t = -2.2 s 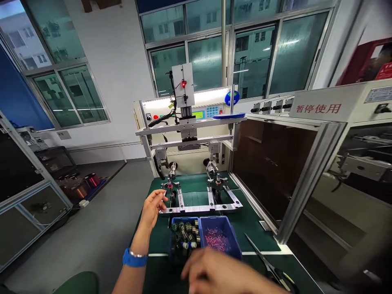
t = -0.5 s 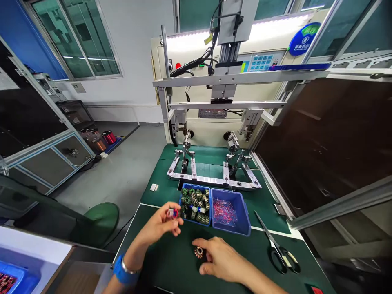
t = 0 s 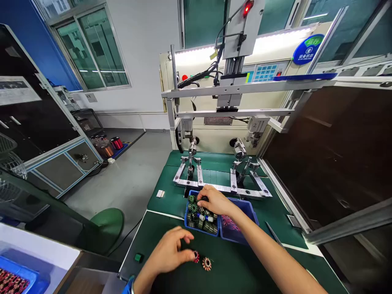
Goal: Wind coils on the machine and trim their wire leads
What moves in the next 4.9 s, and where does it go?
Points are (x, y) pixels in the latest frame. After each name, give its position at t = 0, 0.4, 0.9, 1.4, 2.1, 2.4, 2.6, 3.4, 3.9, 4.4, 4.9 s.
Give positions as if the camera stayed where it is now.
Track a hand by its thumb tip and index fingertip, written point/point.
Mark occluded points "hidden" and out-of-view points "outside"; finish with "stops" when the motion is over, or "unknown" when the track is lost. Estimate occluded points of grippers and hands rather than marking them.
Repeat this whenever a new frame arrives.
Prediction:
green unwound stator core: hidden (209, 203) (222, 205) (218, 212) (250, 161) (249, 162) (247, 165) stops
green unwound stator core: hidden (193, 199) (205, 204) (201, 201) (194, 197) (196, 198) (196, 198) (202, 205) (190, 156) (191, 158) (193, 160)
left hand: (192, 253)/(193, 237) (190, 197)/(188, 195) (204, 199)/(206, 197) (210, 213)/(217, 208) (196, 199)/(196, 191) (201, 204)/(198, 192) (201, 205)/(197, 193) (207, 215)/(201, 203) (191, 156)/(189, 152) (192, 161)/(191, 159) (201, 200)/(203, 192)
right hand: (199, 202)/(198, 200) (213, 209)/(208, 200) (226, 211)/(215, 197) (212, 221)/(212, 206) (243, 160)/(247, 160) (245, 166)/(244, 164) (245, 168)/(243, 165) (244, 168)/(243, 164) (243, 168)/(242, 164) (244, 168)/(243, 164) (218, 210)/(220, 205)

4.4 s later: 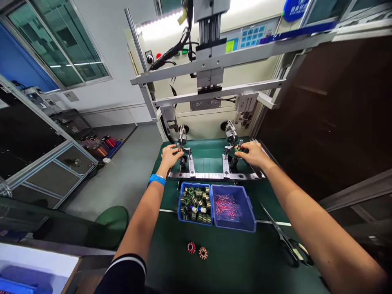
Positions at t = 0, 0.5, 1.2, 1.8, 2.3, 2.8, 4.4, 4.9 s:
blue and white plug: (203, 210) (203, 210) (204, 210) (216, 209) (224, 205) (243, 141) (237, 146) (237, 146)
blue and white plug: (195, 210) (195, 210) hidden hidden (177, 142) (179, 147) stops
left hand: (182, 153)/(181, 151) (192, 195)/(193, 186) (189, 211)/(192, 206) (190, 217)/(188, 216) (176, 143)/(176, 140) (179, 150)/(178, 149) (135, 248)/(134, 240) (153, 233)/(145, 219)
right hand: (236, 153)/(235, 149) (210, 202)/(212, 197) (207, 211)/(207, 210) (218, 213)/(220, 211) (225, 208)/(221, 200) (242, 142)/(242, 142) unknown

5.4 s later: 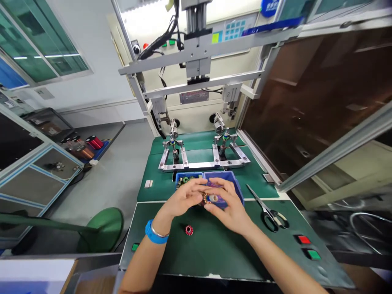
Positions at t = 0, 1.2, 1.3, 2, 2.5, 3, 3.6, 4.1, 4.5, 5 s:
copper wire-wound stator: (205, 198) (189, 185) (189, 185) (208, 202) (209, 208) (212, 212) (212, 210) (213, 207) (210, 204) (216, 204)
black-handled scissors: (265, 209) (265, 209) (265, 209) (265, 209) (265, 209) (265, 209) (265, 209) (270, 212) (277, 210) (247, 210)
blue and white plug: (212, 198) (198, 197) (197, 196) hidden hidden (196, 196) stops
left hand: (202, 195)/(205, 183) (187, 186)/(188, 181) (186, 185)/(189, 183) (206, 200)/(206, 196) (206, 204)/(214, 200) (214, 210)/(216, 214) (216, 208)/(216, 217) (214, 200)/(216, 206) (213, 197)/(211, 203) (222, 197)/(221, 201)
right hand: (207, 206)/(206, 196) (202, 196)/(201, 194) (202, 198)/(200, 193) (218, 198)/(212, 190) (212, 202)/(210, 206) (212, 201)/(214, 206) (216, 201)/(216, 206) (275, 217)/(272, 213) (281, 216)/(271, 206) (244, 214)/(233, 206)

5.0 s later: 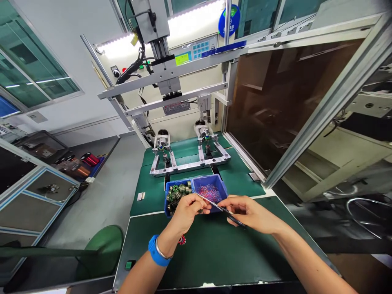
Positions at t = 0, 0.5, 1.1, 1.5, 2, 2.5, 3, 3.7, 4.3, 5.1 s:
red wire-wound stator: (182, 240) (182, 240) (182, 240) (182, 240) (182, 244) (182, 241) (181, 246) (167, 234) (192, 242) (192, 247)
copper wire-wound stator: (201, 210) (203, 208) (181, 218) (168, 224) (153, 231) (157, 229) stops
black-handled scissors: (225, 212) (228, 211) (252, 214) (243, 219) (230, 224) stops
blue and white plug: hidden hidden (181, 238) (181, 238) (181, 243) (185, 238) (184, 243) (190, 208) hidden hidden
left hand: (205, 202)/(205, 206) (208, 202)/(207, 205) (172, 217)/(175, 223) (156, 221)/(159, 222) (157, 227)/(158, 223) (180, 240)/(185, 234) (178, 244)/(186, 238) (163, 234)/(169, 226) (187, 243)/(188, 235) (192, 256)/(187, 235)
right hand: (226, 216)/(217, 209) (228, 215)/(221, 212) (255, 220)/(252, 212) (229, 223)/(224, 223) (181, 252)/(179, 243) (186, 240)/(183, 236) (193, 244)/(185, 241) (192, 209)/(193, 206) (193, 227)/(192, 230) (195, 241)/(192, 242)

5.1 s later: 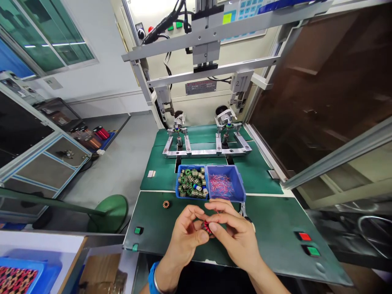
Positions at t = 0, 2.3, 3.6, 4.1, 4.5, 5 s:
red wire-wound stator: (207, 228) hidden (210, 199) (222, 202) stops
black-handled scissors: (244, 212) (244, 212) (279, 219) (246, 206) stops
left hand: (209, 236)/(202, 216) (218, 243)/(223, 244) (211, 192)/(212, 195) (229, 196)/(223, 199) stops
right hand: (212, 223)/(208, 223) (216, 243)/(215, 241) (285, 225)/(276, 215) (249, 212)/(237, 203) (248, 208)/(239, 203) (249, 209)/(241, 207)

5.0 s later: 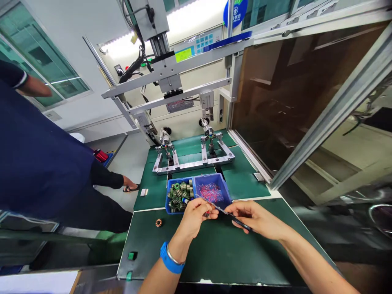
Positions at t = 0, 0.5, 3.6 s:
red wire-wound stator: (206, 214) (211, 221) hidden
left hand: (212, 206)/(209, 210) (215, 215)/(215, 216) unknown
right hand: (230, 218)/(225, 217) (235, 228)/(231, 226) unknown

